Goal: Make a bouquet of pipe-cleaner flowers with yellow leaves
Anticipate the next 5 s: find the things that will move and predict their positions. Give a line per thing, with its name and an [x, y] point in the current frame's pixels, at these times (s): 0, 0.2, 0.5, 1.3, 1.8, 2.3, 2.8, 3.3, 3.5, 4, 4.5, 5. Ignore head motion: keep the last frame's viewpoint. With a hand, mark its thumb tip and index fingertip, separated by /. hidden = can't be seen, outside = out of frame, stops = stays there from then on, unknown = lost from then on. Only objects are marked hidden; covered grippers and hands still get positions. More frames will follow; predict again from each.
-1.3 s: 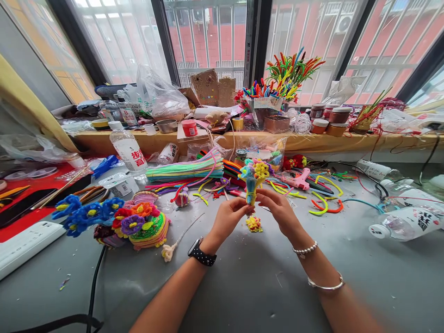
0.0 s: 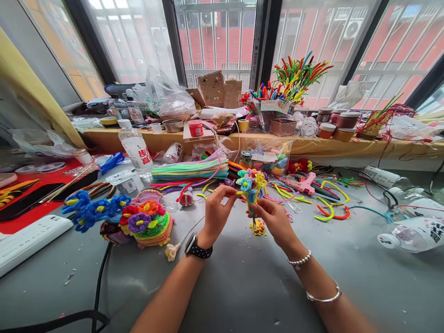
multicolored pipe-cleaner flower bouquet with yellow leaves: [251, 185] [253, 183] [255, 182] [252, 186] [254, 185] [247, 189] [244, 192] [258, 180] [248, 187] [246, 196] [248, 191] [250, 182]
left hand: [240, 194]/[238, 195] [240, 194]/[237, 193] [241, 193]/[237, 192] [242, 199]/[247, 194] [245, 203]/[250, 197] [238, 196]/[239, 188] [234, 197]/[236, 201] [252, 202]/[255, 196] [258, 206]/[256, 200] [249, 207]/[249, 204] [252, 210]/[253, 206] [251, 204]/[255, 203]
right hand: [252, 204]/[249, 205] [253, 203]/[250, 205] [255, 202]/[252, 205] [251, 204]/[250, 207] [252, 203]/[251, 206] [253, 210]/[250, 214] [247, 218]/[247, 221] [257, 201]/[257, 201] [254, 204]/[257, 204] [244, 215]/[241, 217] [245, 212]/[242, 212] [243, 215]/[237, 217]

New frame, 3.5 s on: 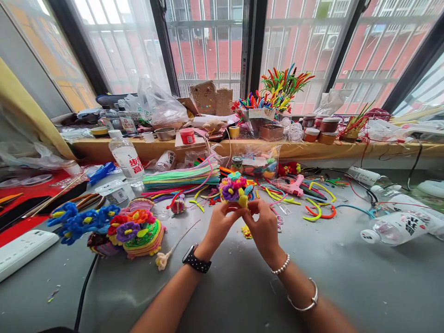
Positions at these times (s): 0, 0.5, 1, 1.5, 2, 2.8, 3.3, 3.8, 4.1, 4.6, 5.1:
multicolored pipe-cleaner flower bouquet with yellow leaves: [237, 191] [235, 201] [237, 195] [238, 187] [238, 188] [242, 191] [240, 183] [233, 183] [230, 184] [230, 183] [235, 184]
left hand: [246, 209]/[245, 204] [236, 211]/[238, 208] [240, 214]/[242, 210] [239, 208]/[244, 207] [242, 209]/[242, 205] [235, 207]/[223, 184] [242, 206]/[240, 195] [242, 205]/[247, 201] [238, 202]/[243, 200] [239, 203]/[238, 198] [238, 202]/[243, 200]
right hand: [243, 208]/[246, 208] [233, 219]/[231, 221] [234, 216]/[232, 217] [232, 219]/[228, 221] [236, 215]/[237, 219] [239, 211]/[239, 214] [238, 211]/[239, 216] [235, 213]/[235, 219] [233, 215]/[234, 220] [234, 215]/[236, 219] [232, 217]/[241, 219]

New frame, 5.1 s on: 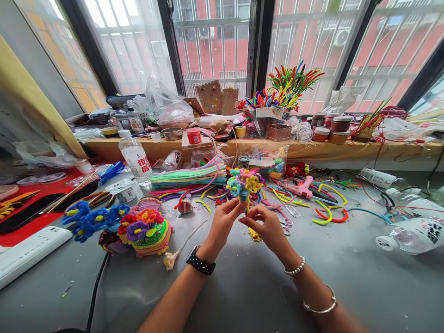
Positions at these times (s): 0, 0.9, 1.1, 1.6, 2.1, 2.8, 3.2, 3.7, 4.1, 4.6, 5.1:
left hand: [246, 204]/[252, 201] [244, 201]/[251, 203] [246, 203]/[250, 206] [247, 206]/[250, 207] [242, 201]/[246, 205] [243, 202]/[237, 202] [244, 203]/[239, 205] [245, 204]/[242, 204] [244, 203]/[245, 199] [247, 206]/[247, 205] [244, 204]/[243, 197]
right hand: [240, 219]/[248, 221] [244, 214]/[240, 223] [243, 214]/[241, 222] [243, 215]/[240, 218] [242, 216]/[238, 223] [241, 216]/[243, 223] [242, 216]/[239, 226] [242, 217]/[242, 221] [244, 217]/[242, 222] [242, 217]/[242, 221] [251, 208]/[257, 197]

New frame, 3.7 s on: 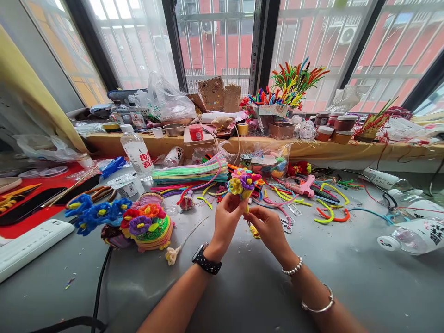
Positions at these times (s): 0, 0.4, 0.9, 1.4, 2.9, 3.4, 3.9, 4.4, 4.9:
multicolored pipe-cleaner flower bouquet with yellow leaves: [245, 184] [246, 183] [246, 185] [251, 189] [269, 192] [267, 186] [267, 185] stops
left hand: [248, 200]/[244, 200] [247, 200]/[248, 196] [250, 203]/[250, 202] [247, 200]/[246, 194] [250, 208]/[253, 206] [257, 216]/[257, 217] [263, 220]/[263, 223] [263, 219]/[263, 224] [261, 212]/[260, 215]
right hand: [245, 213]/[244, 217] [246, 213]/[244, 218] [245, 214]/[245, 218] [254, 205]/[260, 194] [281, 192]/[275, 182] [291, 186]/[283, 174] [263, 202]/[256, 203] [262, 206]/[255, 208] [258, 203]/[254, 204]

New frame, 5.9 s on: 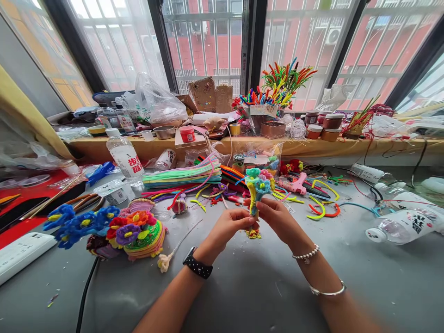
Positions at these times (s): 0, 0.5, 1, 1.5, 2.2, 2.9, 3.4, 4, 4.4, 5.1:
right hand: [255, 203]/[246, 202] [250, 204]/[248, 205] [249, 204]/[249, 203] [264, 196]/[251, 202] [254, 200]/[256, 202] [253, 201]/[255, 203] [260, 197]/[260, 196] [267, 195]/[264, 194] [257, 198]/[262, 196] [268, 193]/[265, 192]

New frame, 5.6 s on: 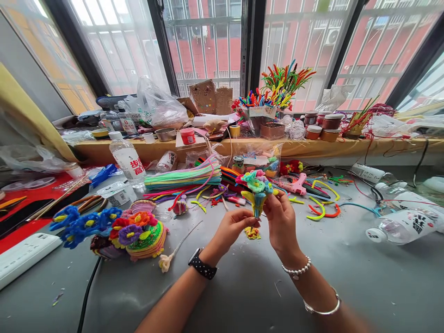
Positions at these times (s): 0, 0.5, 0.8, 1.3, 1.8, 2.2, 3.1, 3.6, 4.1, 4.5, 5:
multicolored pipe-cleaner flower bouquet with yellow leaves: [256, 188] [253, 185] [252, 184] [251, 183] [250, 182] [246, 185] [247, 182] [251, 182] [253, 184] [249, 182] [255, 182]
left hand: [259, 218]/[258, 223] [253, 214]/[254, 218] [253, 214]/[253, 218] [251, 211]/[253, 215] [251, 212]/[253, 217] [251, 217]/[253, 223] [253, 214]/[255, 214] [253, 214]/[256, 217] [254, 213]/[255, 218] [254, 214]/[254, 218] [258, 217]/[260, 220]
right hand: [271, 193]/[268, 193] [251, 203]/[252, 204] [252, 202]/[250, 201] [249, 205]/[248, 208] [249, 204]/[248, 202] [250, 205]/[251, 214] [249, 202]/[251, 202] [249, 202]/[251, 200] [262, 196]/[263, 193] [254, 199]/[254, 197] [257, 198]/[256, 198]

